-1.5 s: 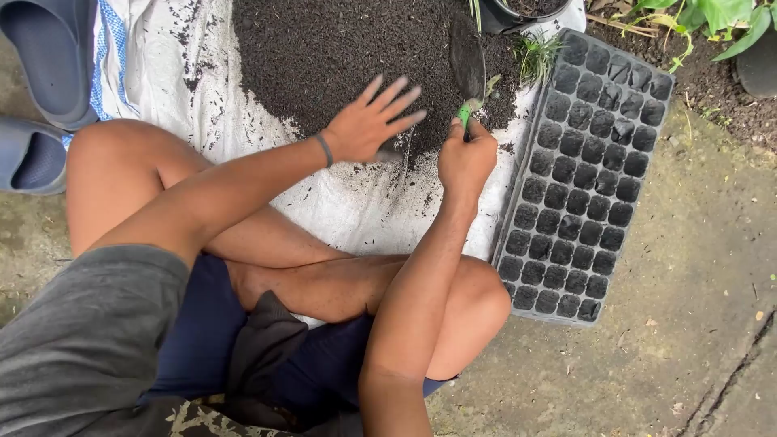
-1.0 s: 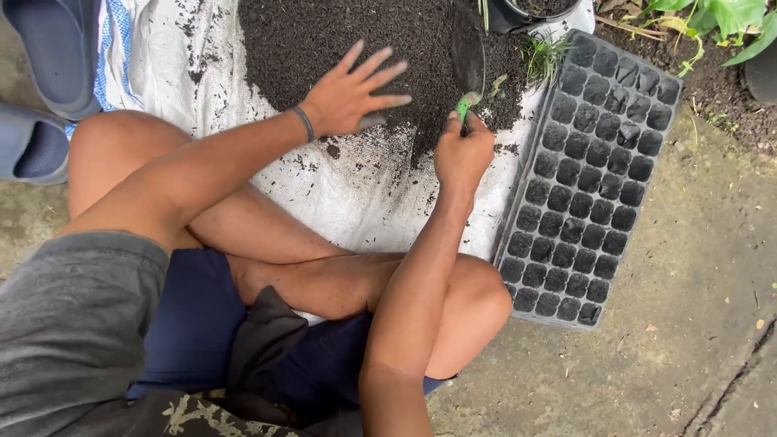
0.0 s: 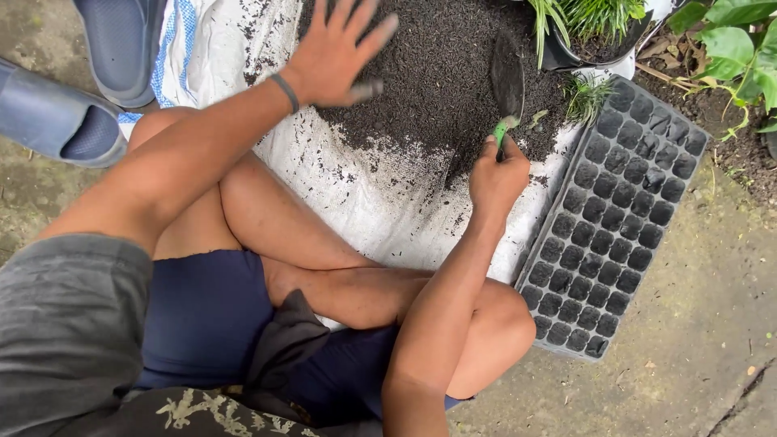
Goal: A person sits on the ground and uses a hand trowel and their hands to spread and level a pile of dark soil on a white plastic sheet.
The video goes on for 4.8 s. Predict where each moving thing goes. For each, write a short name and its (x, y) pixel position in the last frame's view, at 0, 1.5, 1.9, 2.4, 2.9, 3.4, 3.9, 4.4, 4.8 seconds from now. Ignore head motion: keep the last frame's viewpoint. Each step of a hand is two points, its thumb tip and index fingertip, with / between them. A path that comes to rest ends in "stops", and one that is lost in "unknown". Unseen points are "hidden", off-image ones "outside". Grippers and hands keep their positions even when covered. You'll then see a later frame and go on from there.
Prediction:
hand trowel with green handle: (507, 107) (509, 102) (500, 113) (455, 133) (433, 83) (429, 130) (427, 130) (474, 100) (447, 142)
pile of dark soil: (427, 75) (432, 60) (415, 57) (390, 39) (376, 29) (377, 46) (394, 46) (401, 54) (395, 64)
left hand: (387, 79)/(393, 16) (397, 75)/outside (396, 87)/outside (387, 104)/outside (364, 97)/outside (372, 111)/outside (398, 85)/(463, 58) (376, 44)/(396, 35) (396, 134)/(392, 26)
right hand: (490, 144)/(501, 138) (489, 138)/(499, 132) (482, 145)/(475, 144) (451, 152)/(437, 151) (417, 120)/(430, 112) (422, 146)/(410, 147) (431, 140)/(426, 125) (452, 140)/(463, 128) (437, 161)/(424, 158)

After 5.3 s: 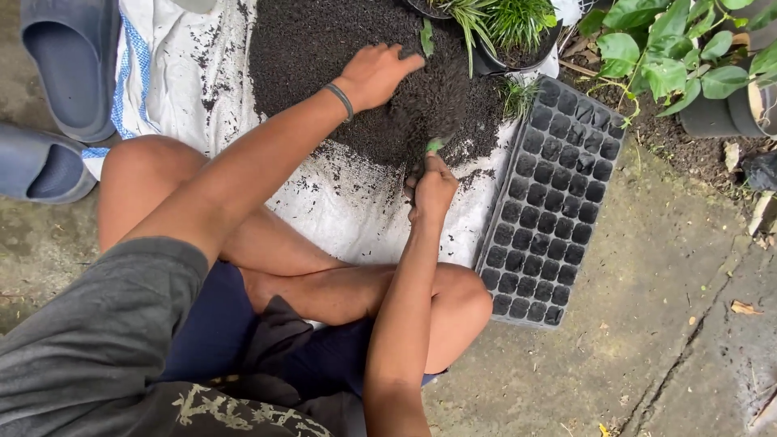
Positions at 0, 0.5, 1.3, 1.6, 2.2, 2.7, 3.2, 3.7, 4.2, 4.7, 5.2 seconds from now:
hand trowel with green handle: (435, 143) (451, 163) (472, 144) (466, 168) (406, 153) (460, 126) (409, 153) (388, 147) (450, 145) (382, 157) (377, 153)
left hand: (390, 70)/(413, 62) (376, 158)/(370, 62) (405, 83)/(438, 68) (362, 136)/(376, 38) (373, 129)/(410, 72) (378, 79)/(397, 51) (354, 138)/(355, 50) (351, 78)/(370, 65) (341, 126)/(324, 52) (340, 142)/(346, 65) (320, 85)/(341, 54)
right hand: (432, 154)/(420, 162) (440, 177)/(427, 179) (449, 169)/(459, 160) (451, 183)/(439, 185) (401, 165)/(392, 165) (438, 155)/(447, 144) (397, 170)/(386, 170) (394, 160)/(386, 148) (428, 173)/(436, 166) (374, 175)/(364, 182) (382, 165)/(372, 163)

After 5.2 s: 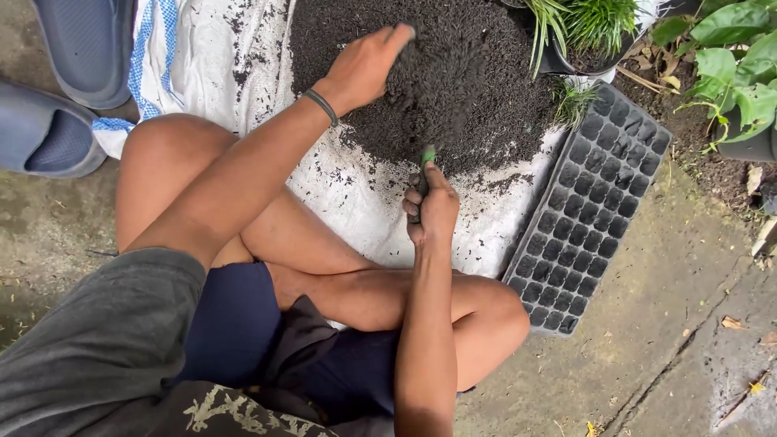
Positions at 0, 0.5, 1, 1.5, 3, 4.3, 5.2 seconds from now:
hand trowel with green handle: (427, 153) (519, 104) (524, 138) (561, 166) (416, 127) (461, 144) (522, 117)
pile of dark soil: (422, 80) (428, 74) (435, 80) (445, 90) (428, 76) (419, 74) (450, 79)
left hand: (371, 66)/(404, 37) (385, 102)/(397, 13) (401, 117)/(445, 88) (434, 190)/(471, 150) (349, 66)/(386, 25) (407, 109)/(440, 11) (400, 24)/(444, 2)
right hand: (431, 167)/(420, 162) (502, 151)/(510, 135) (509, 179)/(523, 167) (547, 203)/(557, 193) (433, 164)/(430, 150) (449, 161)/(436, 164) (496, 153)/(511, 138)

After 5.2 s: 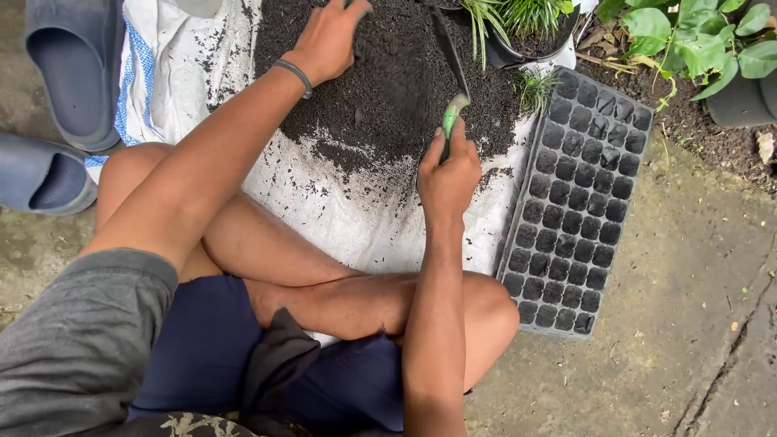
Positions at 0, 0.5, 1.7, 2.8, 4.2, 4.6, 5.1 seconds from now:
hand trowel with green handle: (459, 95) (474, 139) (463, 114) (412, 114) (400, 162) (416, 145) (470, 154)
pile of dark soil: (386, 75) (385, 87) (382, 80) (357, 80) (382, 84) (382, 91) (378, 103)
left hand: (335, 38)/(369, 10) (359, 136)/(315, 41) (343, 58)/(349, 44) (328, 129)/(338, 42) (346, 134)/(345, 37) (314, 93)/(339, 46) (375, 153)/(385, 58)
right hand: (442, 136)/(455, 119) (462, 167)/(463, 164) (450, 143)/(458, 133) (415, 158)/(424, 142) (424, 194)/(422, 185) (439, 180)/(438, 166) (458, 174)/(451, 174)

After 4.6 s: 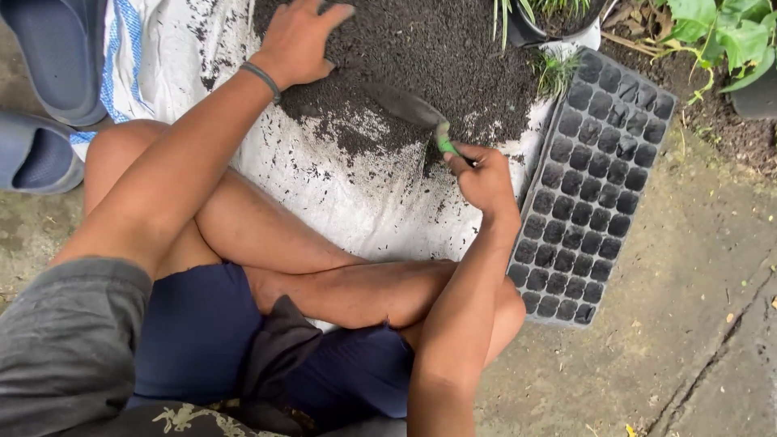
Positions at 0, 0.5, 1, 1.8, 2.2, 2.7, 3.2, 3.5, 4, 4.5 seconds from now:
hand trowel with green handle: (430, 121) (484, 132) (442, 127) (464, 70) (444, 74) (446, 74) (435, 87) (502, 124) (495, 133) (487, 135)
pile of dark soil: (396, 61) (391, 74) (395, 62) (372, 47) (364, 52) (377, 54) (395, 59) (384, 59) (381, 69) (373, 69)
left hand: (322, 61)/(350, 8) (385, 128)/(400, 25) (372, 62)/(409, 1) (326, 64)/outside (345, 104)/outside (330, 60)/outside (368, 19)/outside (390, 110)/(420, 11) (359, 88)/(401, 20) (356, 117)/(349, 16)
right hand: (452, 159)/(451, 144) (470, 152)/(463, 152) (448, 143)/(436, 150) (448, 109)/(458, 99) (433, 110)/(441, 99) (440, 115)/(442, 101) (431, 129)/(439, 115) (492, 155)/(493, 155) (476, 159)/(469, 161) (467, 160)/(461, 161)

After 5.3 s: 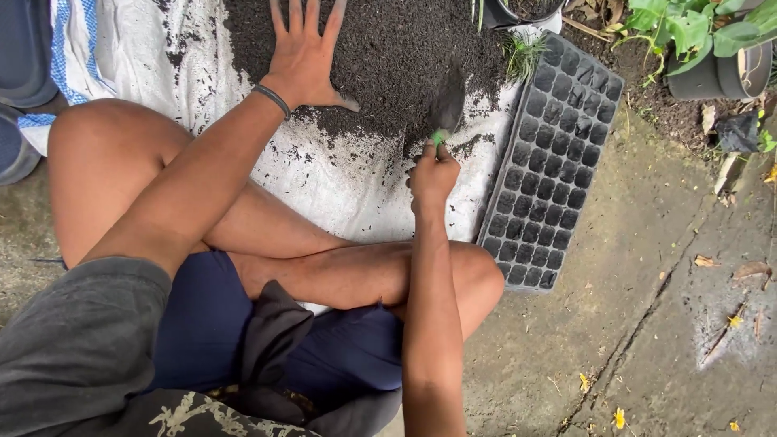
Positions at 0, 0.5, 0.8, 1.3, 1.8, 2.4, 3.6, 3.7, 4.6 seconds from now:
hand trowel with green handle: (444, 124) (486, 137) (499, 133) (510, 128) (498, 124) (490, 117) (488, 113) (488, 117) (464, 55)
pile of dark soil: (367, 56) (372, 51) (364, 50) (377, 53) (386, 63) (391, 71) (393, 64) (397, 57) (359, 16)
left hand: (354, 103)/outside (432, 160)/(449, 110) (449, 97)/(463, 67) (441, 75)/(461, 47) (427, 87)/(460, 59) (398, 104)/(449, 66) (350, 67)/outside (349, 76)/outside (358, 91)/outside
right hand: (430, 145)/(423, 142) (471, 155)/(457, 157) (484, 151)/(467, 153) (492, 145)/(475, 147) (484, 141)/(480, 142) (477, 136)/(475, 135) (476, 136)/(476, 134) (473, 136)/(469, 136) (450, 88)/(452, 84)

